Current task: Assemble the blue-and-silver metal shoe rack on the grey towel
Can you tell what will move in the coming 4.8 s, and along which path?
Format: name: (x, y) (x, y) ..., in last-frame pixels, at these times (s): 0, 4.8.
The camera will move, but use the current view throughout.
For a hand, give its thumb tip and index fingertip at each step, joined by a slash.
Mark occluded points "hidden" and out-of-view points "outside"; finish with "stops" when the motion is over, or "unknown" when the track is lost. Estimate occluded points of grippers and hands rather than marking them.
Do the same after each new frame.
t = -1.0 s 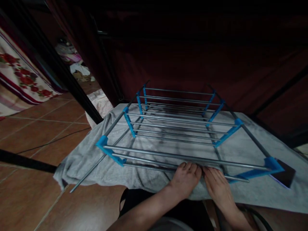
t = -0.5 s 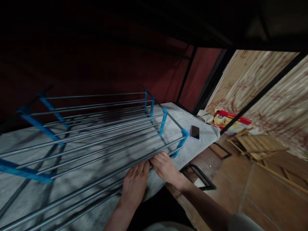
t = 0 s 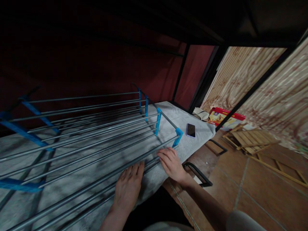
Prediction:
blue-and-silver metal shoe rack: (91, 144) (114, 130)
right hand: (163, 162)/(156, 158) (178, 133)/(167, 141)

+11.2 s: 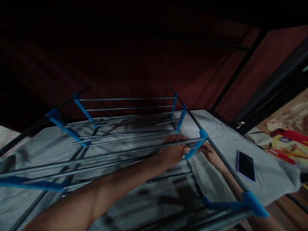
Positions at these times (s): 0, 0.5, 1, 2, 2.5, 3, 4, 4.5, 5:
blue-and-silver metal shoe rack: (132, 149) (124, 154) (122, 153) (125, 149) stops
left hand: (190, 150)/(186, 141) (146, 177)/(152, 173) unknown
right hand: (195, 145)/(192, 142) (212, 120)/(211, 118) (124, 122)/(119, 121) (79, 131)/(80, 130) (71, 125)/(64, 123) (68, 123)/(62, 121) (64, 124)/(65, 120) (90, 145)/(87, 145) (76, 138)/(74, 135)

